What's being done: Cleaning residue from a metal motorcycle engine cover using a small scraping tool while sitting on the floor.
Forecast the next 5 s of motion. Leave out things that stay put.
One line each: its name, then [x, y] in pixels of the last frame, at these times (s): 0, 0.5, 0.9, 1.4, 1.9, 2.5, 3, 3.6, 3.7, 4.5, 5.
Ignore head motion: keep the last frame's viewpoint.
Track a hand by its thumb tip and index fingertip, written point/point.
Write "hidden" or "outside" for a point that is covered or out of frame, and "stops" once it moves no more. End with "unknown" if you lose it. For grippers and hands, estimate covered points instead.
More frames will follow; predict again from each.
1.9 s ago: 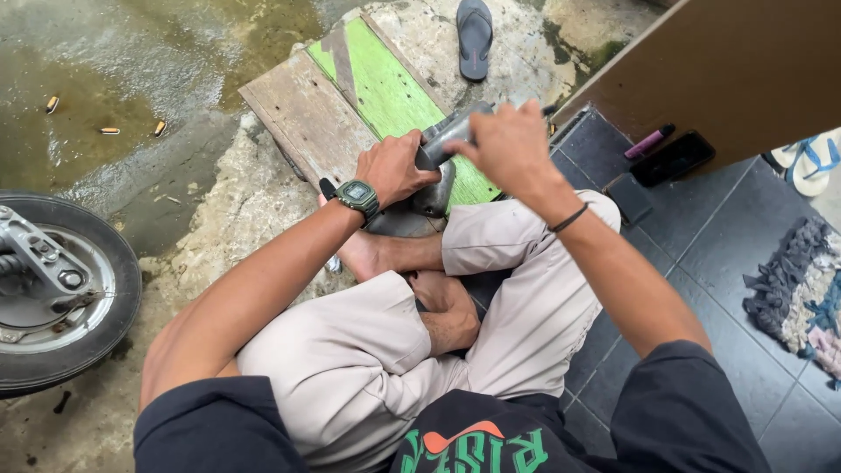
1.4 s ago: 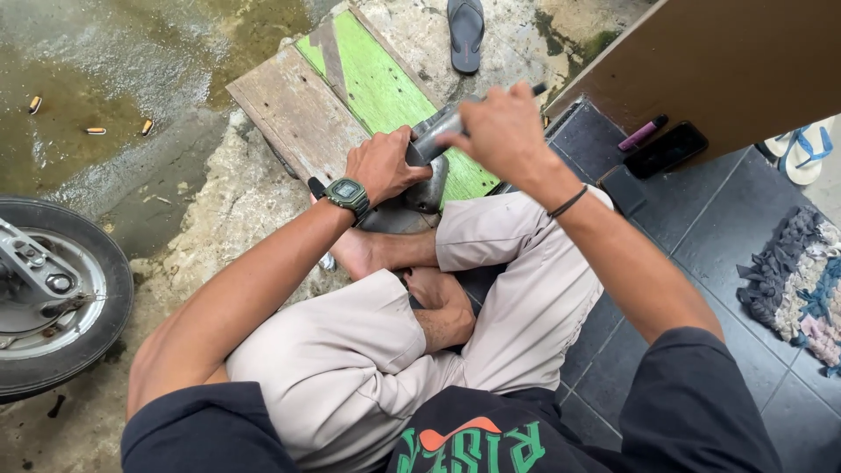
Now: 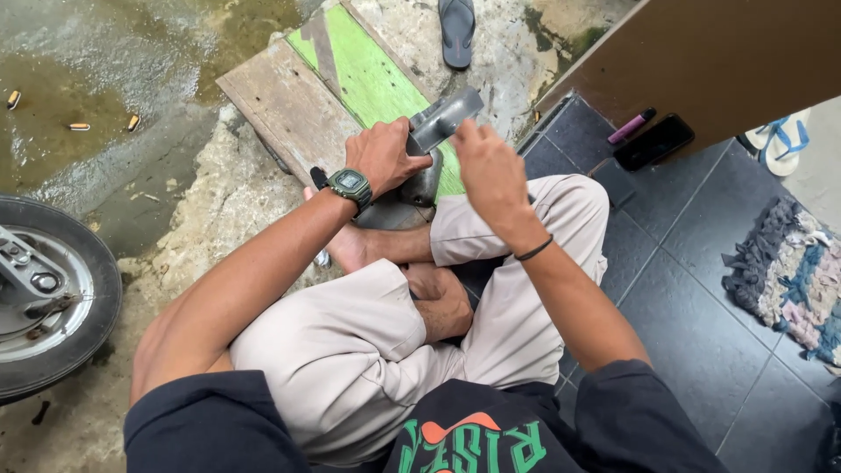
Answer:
left hand: [437, 158]/[405, 137] [439, 155]/[405, 134] [429, 159]/[413, 116] stops
right hand: [456, 139]/[464, 139] [456, 140]/[464, 140] [457, 133]/[466, 135] [454, 142]/[464, 147] [466, 138]/[475, 146] [457, 144]/[464, 154] [458, 144]/[467, 153] [467, 135]/[476, 140] [445, 157]/[456, 157] [468, 137]/[478, 140] [445, 156]/[455, 156]

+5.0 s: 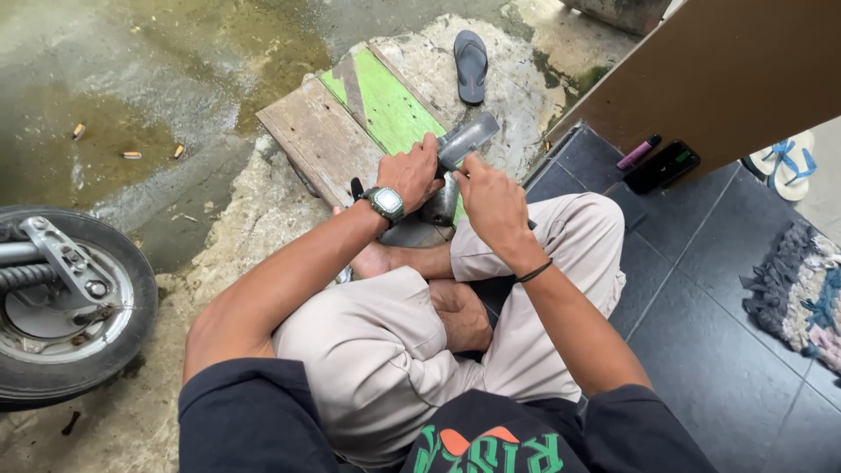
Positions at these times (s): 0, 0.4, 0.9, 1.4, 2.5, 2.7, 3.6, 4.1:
thin dark scraping tool: [495, 196] [499, 190] [507, 183] [505, 186] [507, 184] [508, 182] [509, 185] [497, 194]
right hand: [458, 177]/[467, 178] [463, 171]/[471, 174] [478, 159]/[485, 165] [469, 166]/[479, 173] [472, 164]/[480, 171] [479, 159]/[485, 169] [474, 163]/[483, 171] [459, 175]/[469, 181]

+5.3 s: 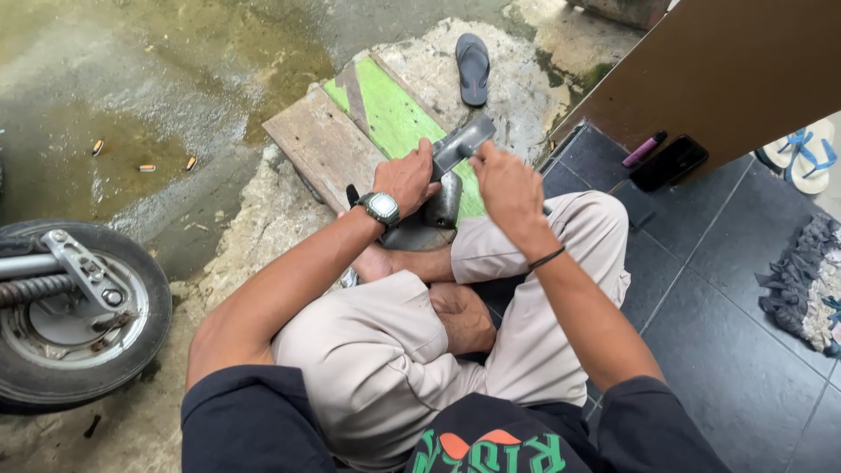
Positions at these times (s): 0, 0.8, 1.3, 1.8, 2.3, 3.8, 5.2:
thin dark scraping tool: [506, 180] [488, 197] [501, 185] [494, 192] [499, 185] [539, 169] [504, 122]
left hand: [433, 186]/[418, 143] [433, 186]/[420, 147] [433, 188]/[419, 147] [432, 188]/[420, 152] [430, 186]/[418, 154] [421, 198]/[408, 167] [404, 207]/[394, 160]
right hand: [475, 161]/[486, 166] [451, 179]/[462, 183] [469, 165]/[478, 170] [457, 176]/[465, 181] [466, 165]/[474, 171] [542, 177]/[541, 165] [465, 119]/[474, 135]

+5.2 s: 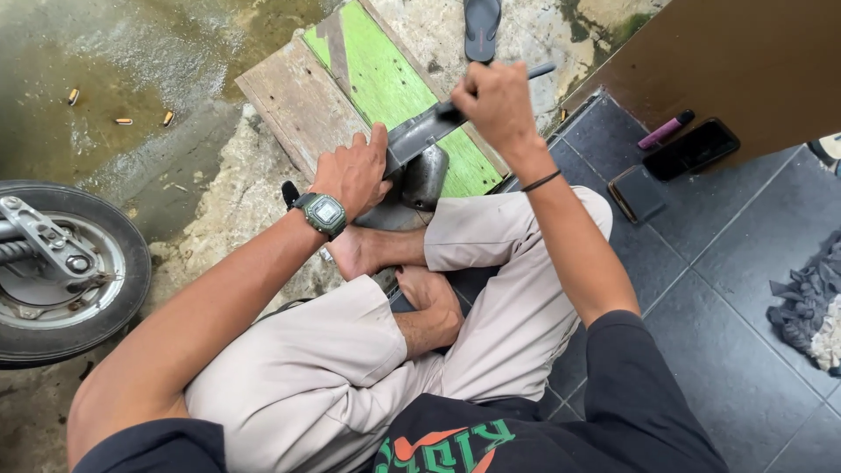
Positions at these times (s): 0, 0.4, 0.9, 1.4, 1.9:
thin dark scraping tool: [505, 85] [488, 83] [492, 83] [460, 107] [490, 95]
right hand: [458, 80]/[467, 100] [437, 86]/[452, 103] [445, 87]/[454, 101] [410, 118]/[426, 126] [442, 97]/[453, 108]

